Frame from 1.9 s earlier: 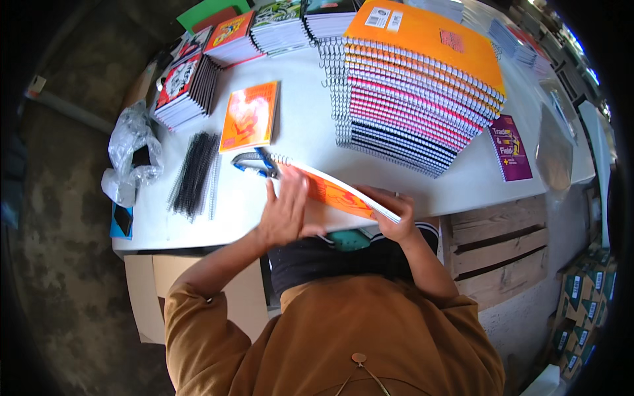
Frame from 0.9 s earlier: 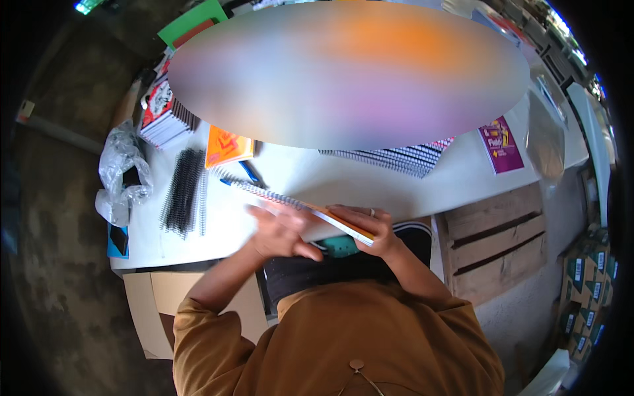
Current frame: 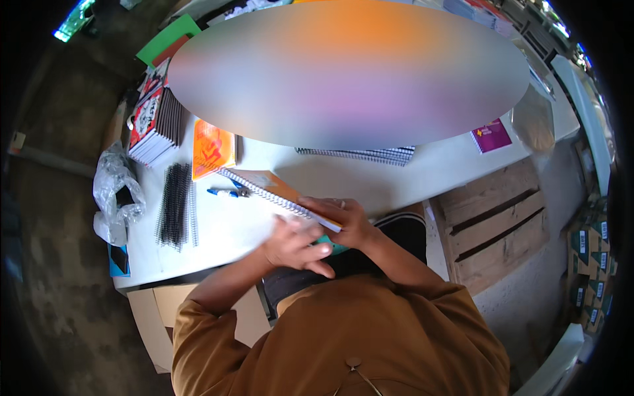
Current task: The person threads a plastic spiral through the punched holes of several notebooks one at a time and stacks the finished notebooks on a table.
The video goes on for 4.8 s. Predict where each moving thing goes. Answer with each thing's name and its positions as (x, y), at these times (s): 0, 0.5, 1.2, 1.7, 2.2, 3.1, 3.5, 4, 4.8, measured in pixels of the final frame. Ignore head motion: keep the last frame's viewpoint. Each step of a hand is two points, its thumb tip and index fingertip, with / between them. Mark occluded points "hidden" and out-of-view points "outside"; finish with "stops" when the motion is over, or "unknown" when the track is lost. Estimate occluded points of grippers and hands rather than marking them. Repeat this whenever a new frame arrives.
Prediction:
orange notebook: (282, 193) (264, 200) (274, 151) (370, 24) (358, 23) stops
orange notebook: (214, 147) (214, 147) (214, 147) (214, 147) (214, 147) (283, 197) (299, 199) (304, 195) (303, 184)
black spiral coil: (266, 194) (262, 187) (303, 99) outside outside hidden hidden hidden hidden
left hand: (332, 274)/(327, 246) (342, 244)/(312, 187) (193, 169)/(126, 156) (370, 62)/(356, 22) (219, 82)/(216, 73) (249, 206)/(236, 179) (268, 211)/(263, 201) (188, 193)/(181, 196) (198, 193)/(189, 196)
right hand: (314, 223)/(302, 202) (303, 225)/(294, 200) (369, 166)/(381, 123) (440, 62)/(469, 43) (475, 90)/(492, 69) (323, 197)/(318, 185) (337, 200)/(341, 168) (339, 195)/(329, 180) (345, 184)/(338, 169)

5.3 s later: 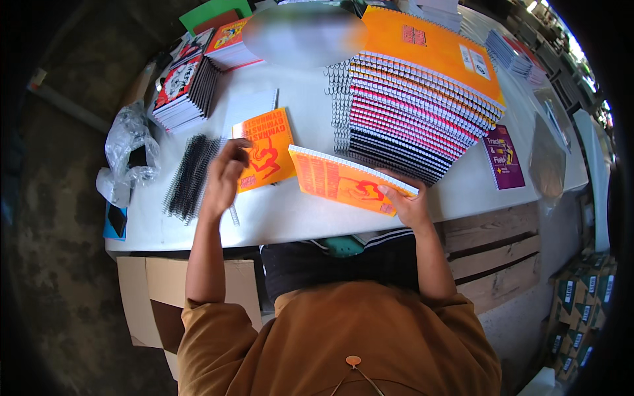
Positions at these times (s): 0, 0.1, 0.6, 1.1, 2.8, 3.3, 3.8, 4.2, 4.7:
orange notebook: (349, 181) (347, 181) (347, 180) (348, 183) (316, 218) (317, 209) (314, 205) (314, 200) (303, 189)
black spiral coil: (231, 188) (240, 162) (248, 156) (247, 157) (262, 186) (278, 190) (285, 185) (295, 187) (295, 179)
left hand: (237, 165)/(249, 149) (267, 155)/(271, 163) (277, 157)/(271, 165) (276, 159)/(273, 145) (294, 231)/(256, 178) (317, 254)/(289, 207) (333, 251)/(315, 205) (339, 260)/(329, 219) (358, 211)/(367, 197)
right hand: (380, 189)/(377, 175) (379, 188)/(376, 175) (378, 187)/(375, 173) (377, 190)/(373, 171) (346, 234)/(328, 218) (345, 236)/(327, 211) (331, 227)/(320, 206) (327, 223)/(323, 196) (337, 211)/(339, 202)

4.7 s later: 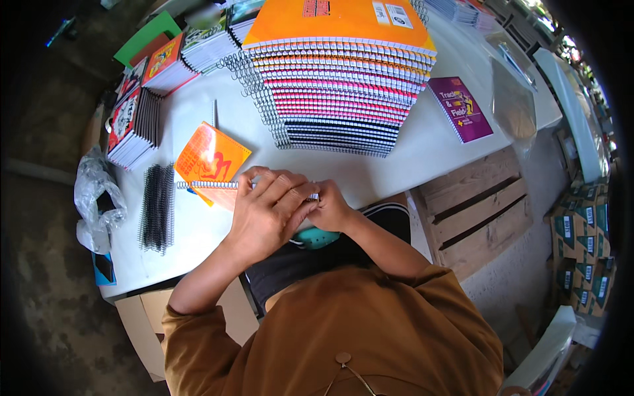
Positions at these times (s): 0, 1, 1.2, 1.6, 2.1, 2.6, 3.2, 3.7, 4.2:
orange notebook: (248, 195) (334, 9) stops
orange notebook: (211, 161) (211, 161) (211, 161) (211, 161) (210, 155) (213, 154) (213, 153) (213, 158) (247, 174)
black spiral coil: (243, 186) (321, 41) (330, 36) (322, 37) stops
blue-handled pliers: (192, 191) (192, 191) (192, 191) (192, 191) (192, 191) (192, 191) (200, 193) (352, 181) (397, 167)
left hand: (307, 203)/(311, 187) (240, 35)/(244, 33) (235, 30)/(244, 51) (187, 140)/(172, 128) (207, 145)/(184, 117) (209, 148)/(187, 121) (209, 144)/(186, 125) (210, 144)/(186, 115) (241, 170)/(205, 160)
right hand: (292, 206)/(291, 198) (426, 50)/(423, 24) (423, 46)/(424, 24) (371, 181)/(372, 154) (272, 227)/(265, 220) (214, 231)/(199, 209) (195, 206)/(193, 200) (341, 213)/(333, 210) (322, 235)/(317, 241)

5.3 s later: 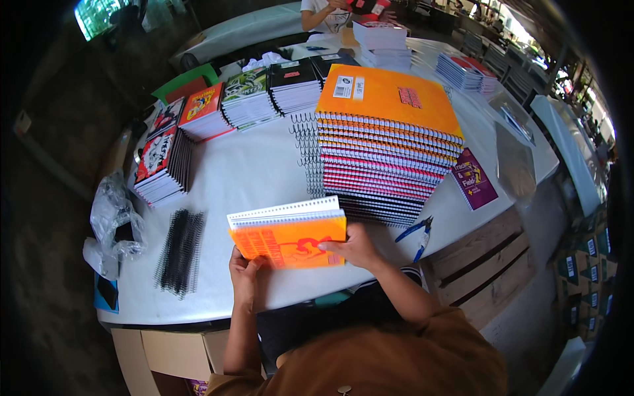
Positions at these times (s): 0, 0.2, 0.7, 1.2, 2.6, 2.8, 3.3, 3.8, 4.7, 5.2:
orange notebook: (289, 239) (297, 253) (296, 251) (298, 251) (308, 249) (307, 251) (303, 257) (297, 267) stops
black spiral coil: hidden hidden hidden (178, 253) (229, 244) (230, 247) (238, 248) (202, 251) (243, 243) (266, 256)
left hand: (263, 256)/(258, 248) (274, 261)/(266, 250) (273, 267)/(264, 250) (187, 232)/(176, 233) (250, 245)/(245, 234) (247, 250)/(245, 237) (248, 255)/(245, 223) (283, 288)/(240, 251) (310, 307)/(282, 267) (311, 278)/(279, 263)
right hand: (321, 245)/(321, 231) (326, 248)/(324, 232) (326, 250)/(324, 239) (328, 247)/(318, 237) (335, 250)/(327, 239) (336, 252)/(326, 241) (337, 260)/(320, 246) (329, 271)/(315, 262) (324, 273)/(314, 261) (314, 282)/(303, 266)

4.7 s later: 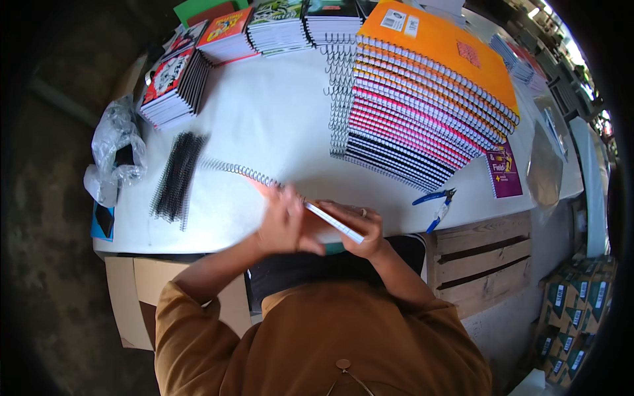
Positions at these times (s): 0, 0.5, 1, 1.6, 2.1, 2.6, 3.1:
orange notebook: (307, 210) (304, 213) (298, 184) (288, 200) (444, 3) (457, 47) (455, 47)
black spiral coil: (248, 172) (272, 191) (293, 181) (282, 187) (565, 67) (479, 31) (467, 24)
left hand: (310, 257)/(288, 206) (318, 224)/(285, 201) (338, 239)/(318, 218) (342, 209)/(350, 196) (332, 4)/outside (383, 17)/(368, 15) (304, 45)/(311, 50)
right hand: (333, 221)/(325, 205) (319, 229)/(312, 209) (313, 225)/(312, 194) (320, 211)/(317, 199) (544, 121)/(552, 101) (519, 108)/(516, 90) (534, 129)/(537, 115)

